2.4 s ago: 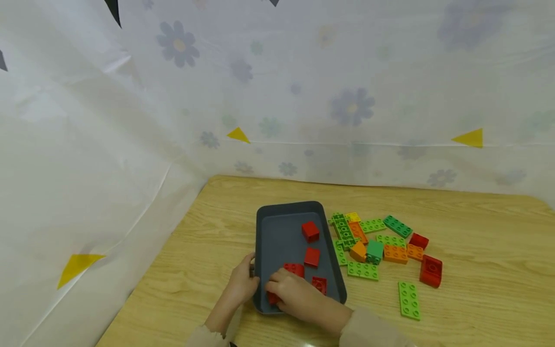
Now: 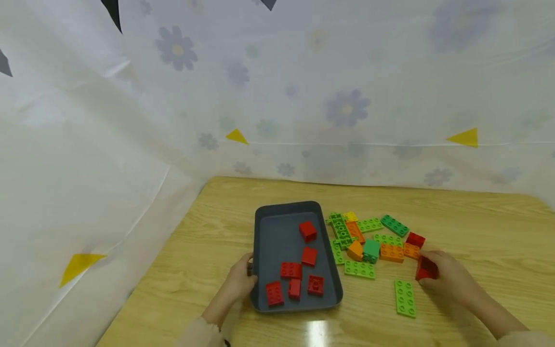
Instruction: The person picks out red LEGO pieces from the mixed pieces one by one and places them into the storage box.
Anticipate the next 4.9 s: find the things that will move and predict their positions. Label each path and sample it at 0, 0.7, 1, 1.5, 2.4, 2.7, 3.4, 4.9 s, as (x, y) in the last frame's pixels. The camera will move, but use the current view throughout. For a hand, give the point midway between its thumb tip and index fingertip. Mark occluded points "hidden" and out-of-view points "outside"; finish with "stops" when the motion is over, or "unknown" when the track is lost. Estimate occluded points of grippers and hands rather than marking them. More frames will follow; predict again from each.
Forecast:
large curved red LEGO brick: (427, 268) (384, 244) (346, 245) (302, 238) (289, 249) stops
right hand: (423, 267) (380, 245) (343, 244) (299, 237) (288, 250) (288, 250) (313, 220) (416, 239)

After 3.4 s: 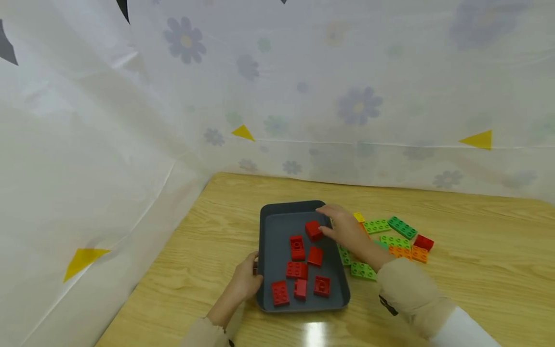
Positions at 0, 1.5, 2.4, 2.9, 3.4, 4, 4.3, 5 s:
small red LEGO brick: (424, 243) (424, 241) (405, 228) (357, 223) (301, 228) (278, 253) (278, 257) (278, 258)
right hand: (321, 220) (424, 242) (403, 229) (355, 223) (299, 229) (279, 256) (280, 261) (276, 251)

